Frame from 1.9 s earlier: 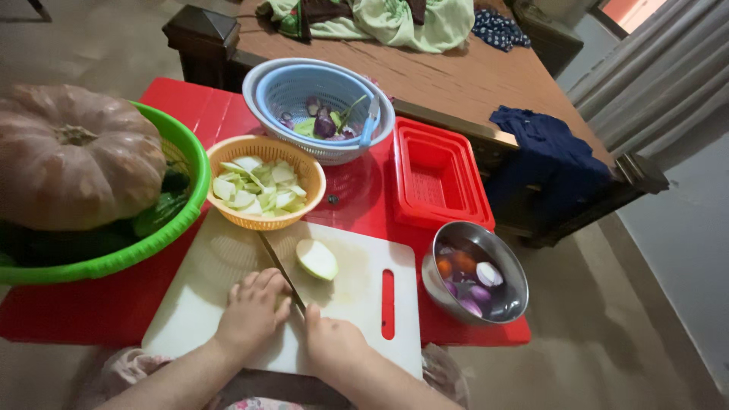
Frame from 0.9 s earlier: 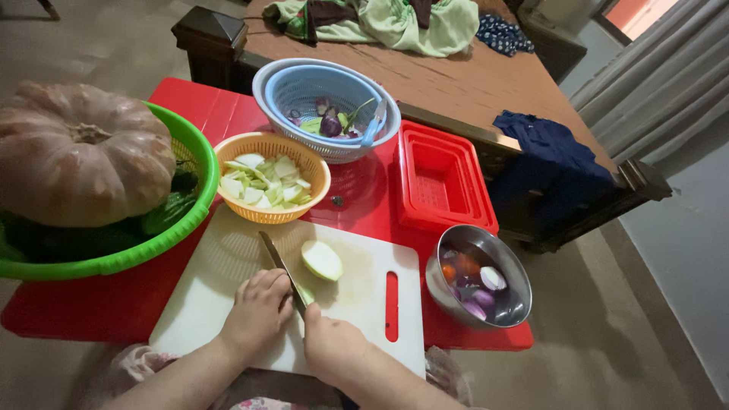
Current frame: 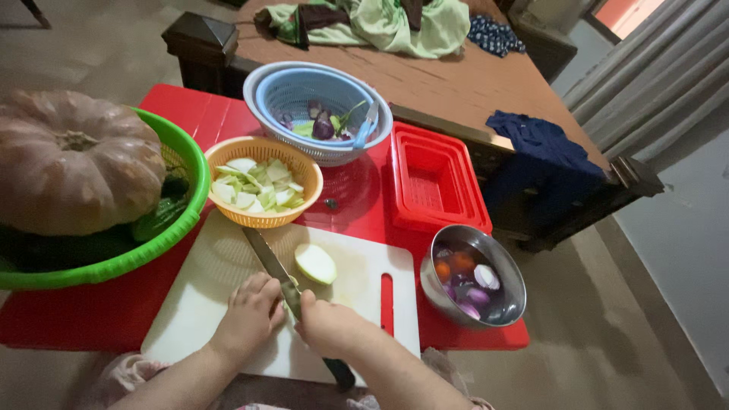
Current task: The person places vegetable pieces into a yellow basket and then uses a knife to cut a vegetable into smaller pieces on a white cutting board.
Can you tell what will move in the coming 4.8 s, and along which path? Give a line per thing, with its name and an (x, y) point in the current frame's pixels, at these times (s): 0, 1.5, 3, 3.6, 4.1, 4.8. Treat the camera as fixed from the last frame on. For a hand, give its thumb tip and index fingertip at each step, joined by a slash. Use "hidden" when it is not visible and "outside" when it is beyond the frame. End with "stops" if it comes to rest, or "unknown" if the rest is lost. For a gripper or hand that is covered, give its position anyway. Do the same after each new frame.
kitchen knife with black handle: (287, 287) (282, 296) (272, 296) (270, 296) (266, 292) (265, 291)
pale green gourd piece: (280, 302) (275, 300) (267, 305) (265, 306) (265, 300) (263, 299)
left hand: (280, 307)/(275, 297) (276, 302)/(270, 292) (269, 308)/(262, 296) (266, 308)/(267, 286) (267, 307)/(265, 286) (261, 306)/(254, 275)
right hand: (301, 323)/(312, 304) (296, 346)/(310, 330) (279, 334)/(295, 312) (280, 336)/(299, 315) (287, 346)/(291, 328) (277, 344)/(290, 325)

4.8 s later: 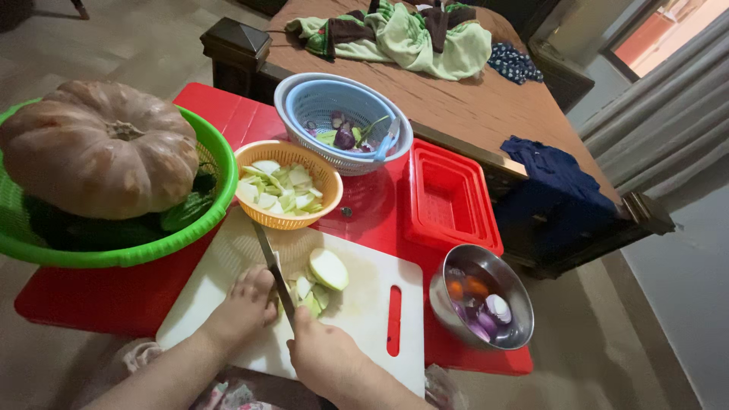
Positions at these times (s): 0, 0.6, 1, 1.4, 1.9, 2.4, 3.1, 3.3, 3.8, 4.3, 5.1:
kitchen knife with black handle: (282, 292) (282, 288) (273, 286) (279, 289) (273, 288) (275, 289) (271, 289) (269, 283) (271, 286) (273, 288) (281, 291)
pale green gourd piece: (276, 300) (273, 295) (270, 297) (268, 299) (266, 302) (266, 303) (263, 303) (261, 298) (260, 301) stops
left hand: (273, 306)/(269, 276) (272, 301)/(269, 275) (273, 297)/(269, 281) (270, 299)/(269, 289) (272, 299)/(265, 295) (268, 300)/(271, 291) (264, 304)/(268, 293) (263, 301)/(267, 291) (263, 303)/(264, 294) (263, 304)/(261, 299) (271, 312)/(272, 297)

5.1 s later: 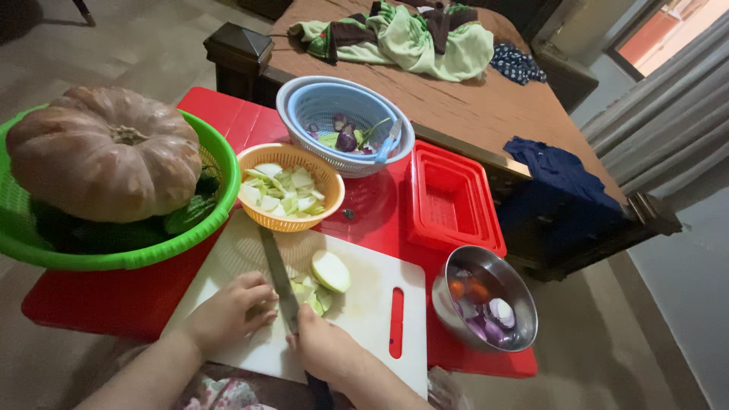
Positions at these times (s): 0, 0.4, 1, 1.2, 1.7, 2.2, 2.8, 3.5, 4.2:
kitchen knife with black handle: (285, 295) (287, 291) (290, 290) (283, 293) (277, 289) (282, 291) (282, 291) (276, 290) (269, 285)
right hand: (290, 339)/(303, 318) (295, 342)/(311, 324) (300, 345)/(316, 325) (295, 351)/(311, 332) (296, 337)/(301, 321) (296, 351)/(309, 329) (300, 331)/(302, 314) (290, 352)/(305, 333) (288, 328)/(292, 317)

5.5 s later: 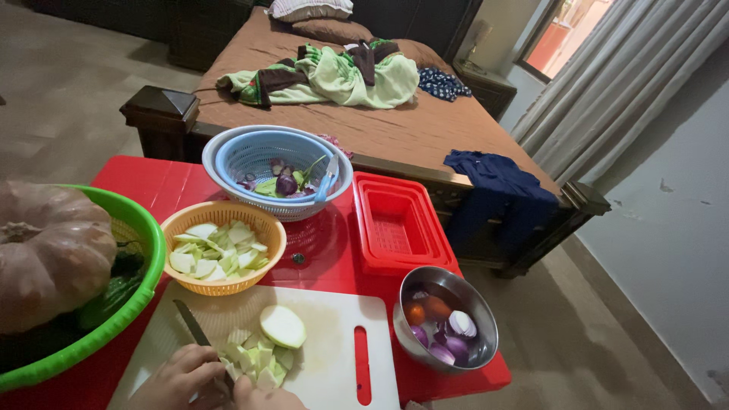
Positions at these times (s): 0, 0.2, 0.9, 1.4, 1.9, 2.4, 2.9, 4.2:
kitchen knife with black handle: (213, 359) (213, 359) (214, 349) (233, 355) (231, 355) (226, 366) (215, 360) (216, 369)
pale green gourd piece: (221, 380) (221, 381) (215, 384) (221, 377) (219, 372) (214, 377) (206, 376) (201, 380)
left hand: (211, 396)/(224, 366) (216, 400)/(225, 368) (220, 398)/(222, 388) (210, 391)/(226, 368) (213, 383)/(221, 362) (207, 389)/(212, 379) (205, 388)/(210, 376) (193, 393)/(204, 380)
right hand: (233, 382)/(235, 365) (245, 392)/(248, 371) outside/(252, 384) outside/(268, 386) outside/(267, 387) outside outside/(250, 397) outside/(255, 398)

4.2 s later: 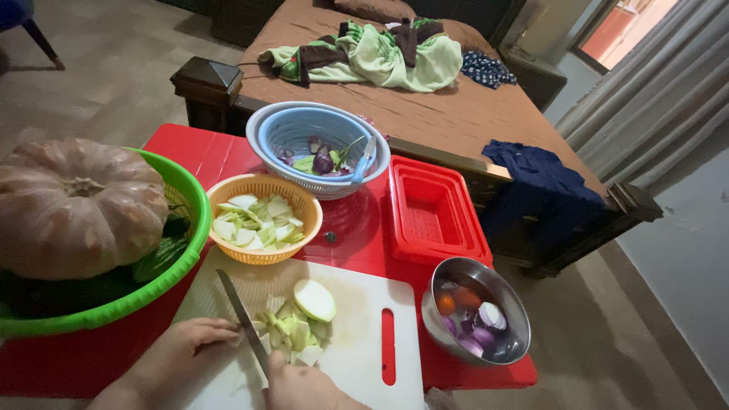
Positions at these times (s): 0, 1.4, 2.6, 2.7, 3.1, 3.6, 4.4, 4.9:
kitchen knife with black handle: (251, 333) (242, 326) (246, 314) (247, 310) (250, 307) (248, 315) (237, 326) (241, 319)
left hand: (231, 351)/(241, 341) (231, 345)/(234, 334) (222, 352)/(240, 332) (225, 349)/(240, 329) (250, 362)/(259, 348) (231, 353)/(240, 326) (227, 349)/(230, 336) (228, 352)/(226, 341)
right hand: (269, 394)/(285, 364) (266, 366)/(277, 352) (258, 368)/(276, 343) (261, 366)/(279, 341) (275, 365)/(285, 339) (271, 381)/(284, 342) (267, 390)/(277, 369) (267, 372)/(272, 340)

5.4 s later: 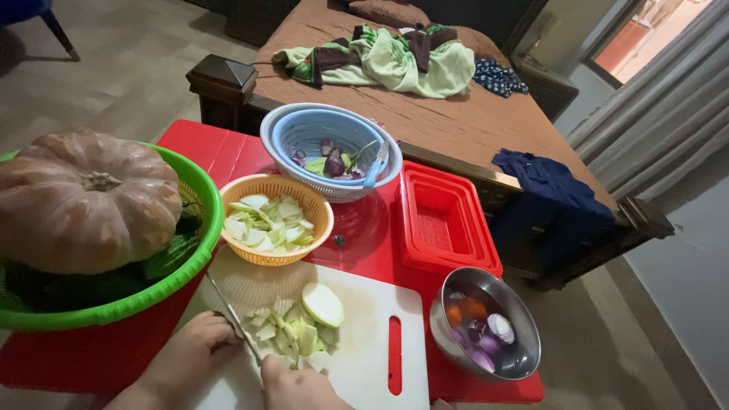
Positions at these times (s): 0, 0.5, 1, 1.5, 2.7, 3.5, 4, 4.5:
kitchen knife with black handle: (241, 331) (248, 329) (247, 332) (281, 323) (329, 333) (333, 324) (347, 307) (385, 289)
gourd half with white cut face: (322, 304) (322, 304) (322, 304) (322, 304) (322, 304) (322, 304) (322, 304) (337, 308)
left hand: (239, 353)/(246, 345) (238, 356)/(243, 347) (244, 353)/(249, 349) (314, 399)/(317, 339) (304, 373)/(288, 314) (317, 398)/(328, 349) (318, 349)/(323, 305) (345, 323)/(335, 289)
right hand: (274, 396)/(281, 379) (274, 394)/(286, 370) (275, 392)/(280, 363) (326, 370)/(334, 351) (372, 381)/(367, 368) (363, 370)/(363, 355) (372, 360)/(373, 348) (396, 342)/(396, 330)

